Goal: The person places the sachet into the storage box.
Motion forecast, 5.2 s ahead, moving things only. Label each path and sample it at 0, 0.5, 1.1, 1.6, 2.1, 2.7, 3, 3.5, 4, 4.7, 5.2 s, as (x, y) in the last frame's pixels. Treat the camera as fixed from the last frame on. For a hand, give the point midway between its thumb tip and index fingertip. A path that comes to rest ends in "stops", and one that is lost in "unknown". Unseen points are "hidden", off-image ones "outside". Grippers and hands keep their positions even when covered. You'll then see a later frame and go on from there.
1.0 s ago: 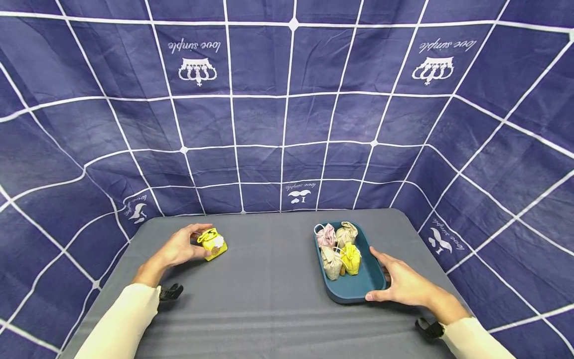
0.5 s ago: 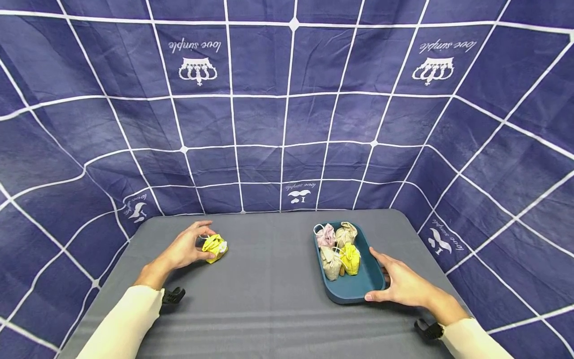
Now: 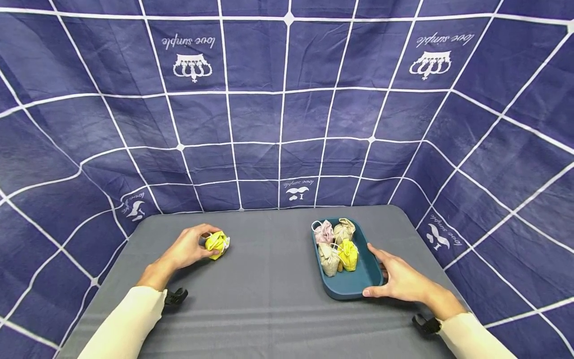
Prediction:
yellow fabric sachet: (217, 244) (220, 243) (233, 241) (248, 240) (269, 240) (301, 248) (318, 255) (335, 262) (339, 267) (338, 275) (338, 276)
left hand: (215, 246) (219, 243) (229, 243) (245, 243) (268, 242) (302, 249) (320, 257) (337, 263) (341, 268) (343, 275) (342, 274)

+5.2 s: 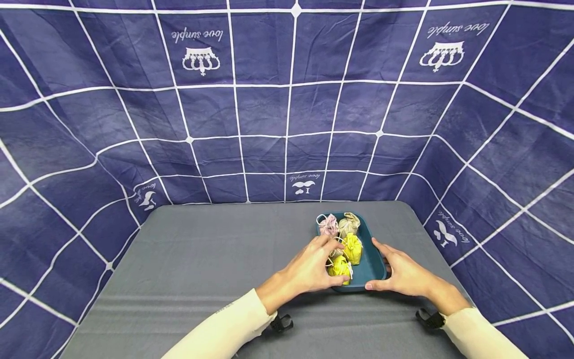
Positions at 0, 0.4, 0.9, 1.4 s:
left hand: (344, 267) (333, 259) (305, 246) (271, 245)

